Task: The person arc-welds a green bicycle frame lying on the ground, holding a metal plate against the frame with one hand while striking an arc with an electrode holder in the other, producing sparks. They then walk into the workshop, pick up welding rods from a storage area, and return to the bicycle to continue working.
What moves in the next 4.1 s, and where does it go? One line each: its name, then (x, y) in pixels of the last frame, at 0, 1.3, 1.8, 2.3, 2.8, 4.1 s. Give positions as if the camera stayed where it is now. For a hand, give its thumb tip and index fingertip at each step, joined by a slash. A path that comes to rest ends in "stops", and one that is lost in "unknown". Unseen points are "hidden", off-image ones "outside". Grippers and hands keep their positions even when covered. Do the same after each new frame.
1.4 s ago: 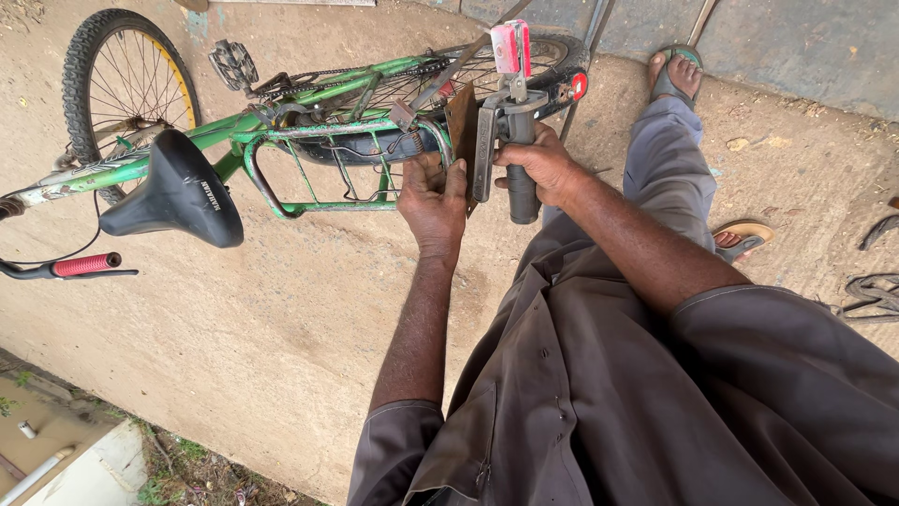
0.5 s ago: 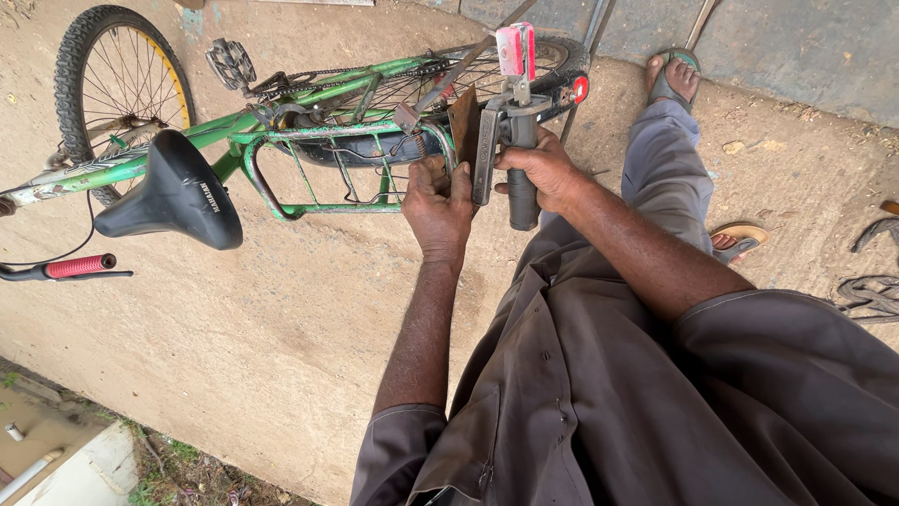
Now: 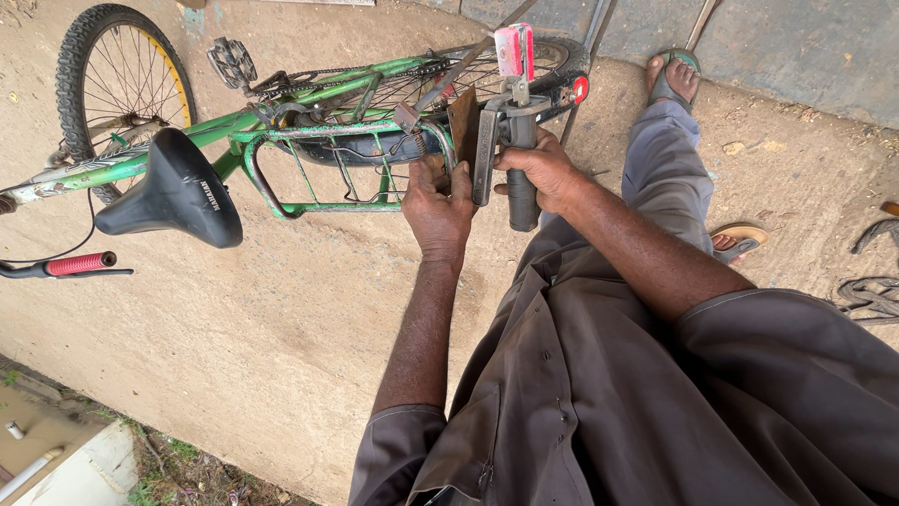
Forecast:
welding electrode holder with pink jaws: (520, 126) (525, 131) (553, 126) (627, 131) (650, 96) outside
rusty metal plate: (464, 129) (469, 133) (482, 132) (509, 113) (516, 96) (516, 25)
left hand: (465, 165)/(445, 163) (468, 167)/(450, 166) (477, 163)/(458, 166) (505, 140)/(484, 139) (512, 124)/(487, 121) (520, 57)/(489, 58)
right hand: (499, 163)/(499, 139) (502, 164)/(504, 144) (530, 156)/(534, 138) (631, 160)/(647, 115) (672, 132)/(670, 69) outside

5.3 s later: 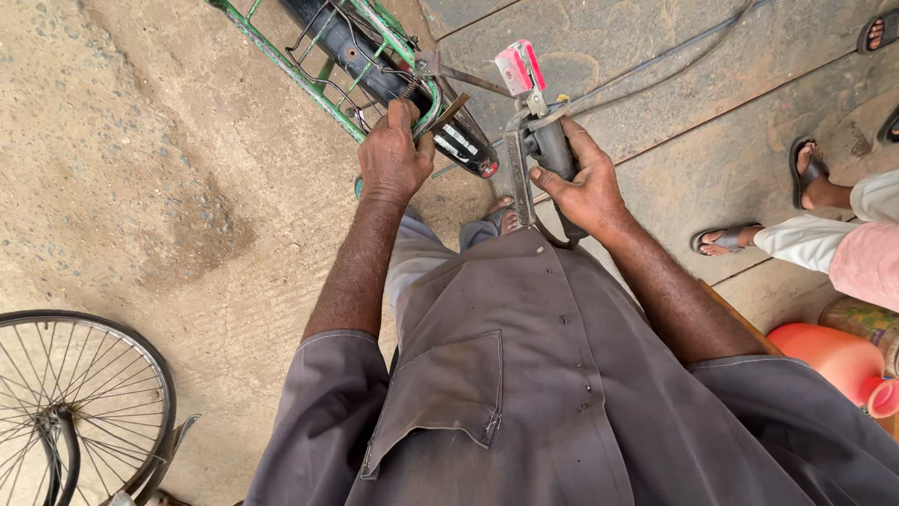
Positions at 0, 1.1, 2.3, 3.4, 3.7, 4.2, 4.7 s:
welding electrode holder with pink jaws: (541, 134) (545, 239) (468, 195) (459, 194) (458, 196) (469, 198) (460, 211)
rusty metal plate: (445, 115) (453, 115) (413, 118) (417, 124) stops
left hand: (424, 136)/(409, 113) (436, 131)/(423, 106) (396, 132)/(377, 110) (398, 141)/(381, 119) (397, 141)/(381, 121) (397, 141)/(379, 121) (395, 147)/(374, 135)
right hand: (533, 173)/(556, 116) (523, 269)/(556, 236) (457, 221)/(471, 184) (445, 217)/(465, 180) (444, 220)/(463, 182) (452, 218)/(469, 182) (447, 237)/(465, 199)

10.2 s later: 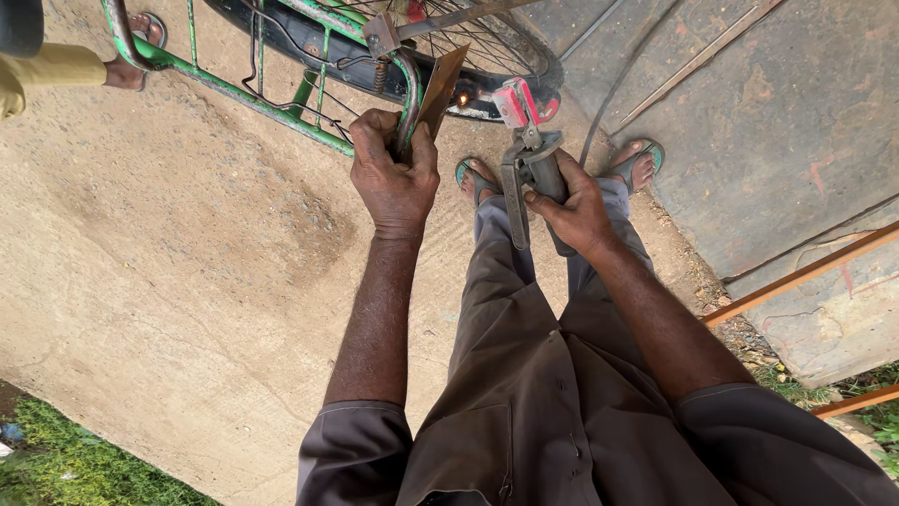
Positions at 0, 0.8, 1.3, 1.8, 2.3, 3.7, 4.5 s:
welding electrode holder with pink jaws: (535, 157) (555, 162) (603, 135) (593, 135) (614, 131) (594, 120) (577, 129)
rusty metal plate: (438, 90) (449, 82) (450, 60) (447, 60) (452, 60) stops
left hand: (423, 127)/(392, 124) (435, 112)/(406, 107) (439, 80)/(416, 68) (435, 85)/(409, 70) (440, 94)/(411, 80) stops
right hand: (524, 197)/(535, 147) (545, 197)/(548, 145) (591, 167)/(592, 115) (592, 174)/(589, 120) (612, 170)/(613, 119) (597, 165)/(600, 107) (581, 173)/(580, 113)

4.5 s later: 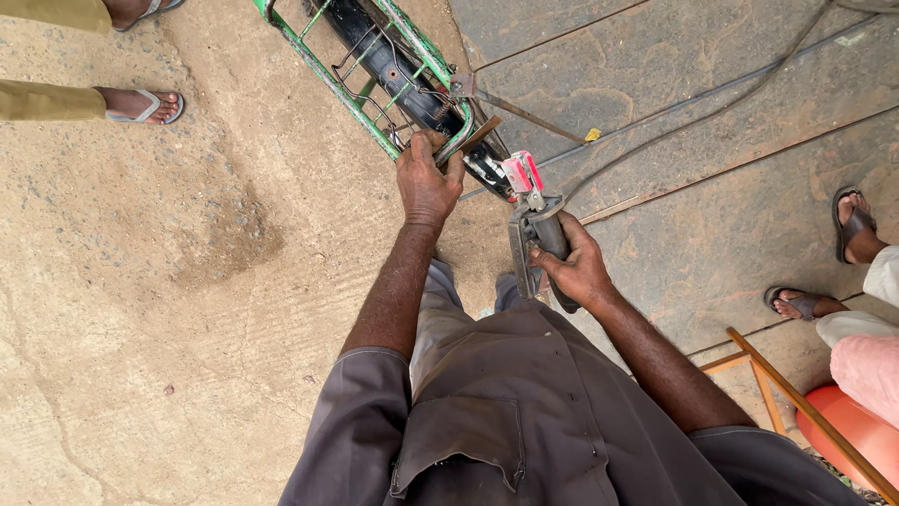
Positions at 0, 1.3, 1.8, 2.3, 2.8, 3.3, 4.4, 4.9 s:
welding electrode holder with pink jaws: (541, 221) (560, 217) (566, 228) (564, 242) (523, 238) (488, 237) (478, 231) (478, 231)
left hand: (458, 156)/(438, 137) (465, 148)/(447, 129) (464, 147)/(445, 130) (460, 149)/(440, 129) (452, 157)/(432, 143) (446, 163)/(426, 155) stops
right hand: (535, 253)/(546, 211) (557, 247)/(560, 222) (562, 259)/(564, 227) (559, 272)/(561, 240) (513, 263)/(525, 235) (470, 253)/(485, 220) (460, 244)/(478, 213) (460, 243)/(477, 214)

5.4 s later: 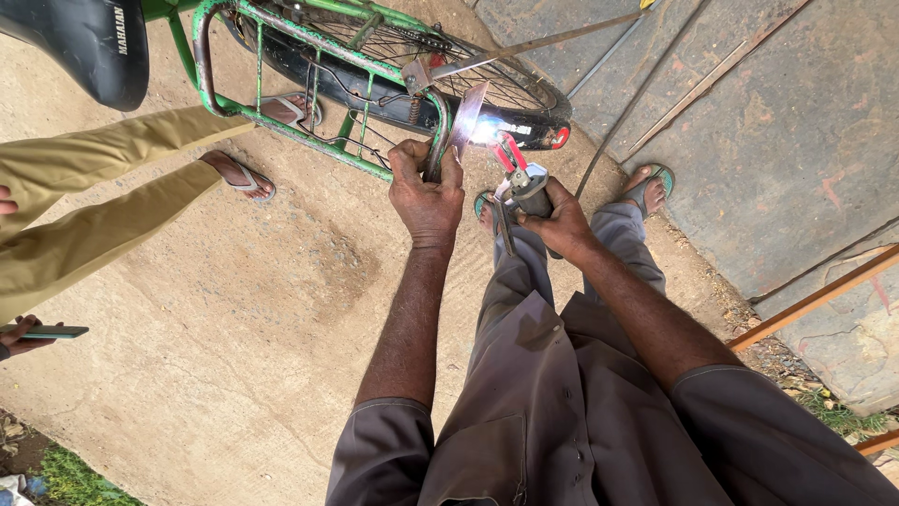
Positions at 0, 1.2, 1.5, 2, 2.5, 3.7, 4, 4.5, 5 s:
welding electrode holder with pink jaws: (524, 194) (534, 193) (530, 193) (526, 190) (526, 190) (592, 146) (583, 117) (571, 116) (564, 118)
rusty metal plate: (465, 119) (462, 119) (464, 120) (463, 119) (463, 120) (467, 97) (466, 89) stops
left hand: (452, 150)/(426, 152) (451, 148)/(423, 152) (452, 148)/(424, 152) (450, 149)/(423, 151) (452, 150)/(425, 152) (458, 123)/(427, 116) (459, 117)/(429, 109) (466, 109)/(434, 100) (468, 113)/(435, 97)
right hand: (509, 215)/(517, 169) (518, 217)/(524, 174) (514, 215)/(519, 173) (508, 211)/(514, 167) (511, 212)/(516, 170) (586, 184)/(572, 145) (582, 158)/(570, 114) (584, 144)/(568, 100) (579, 144)/(562, 104)

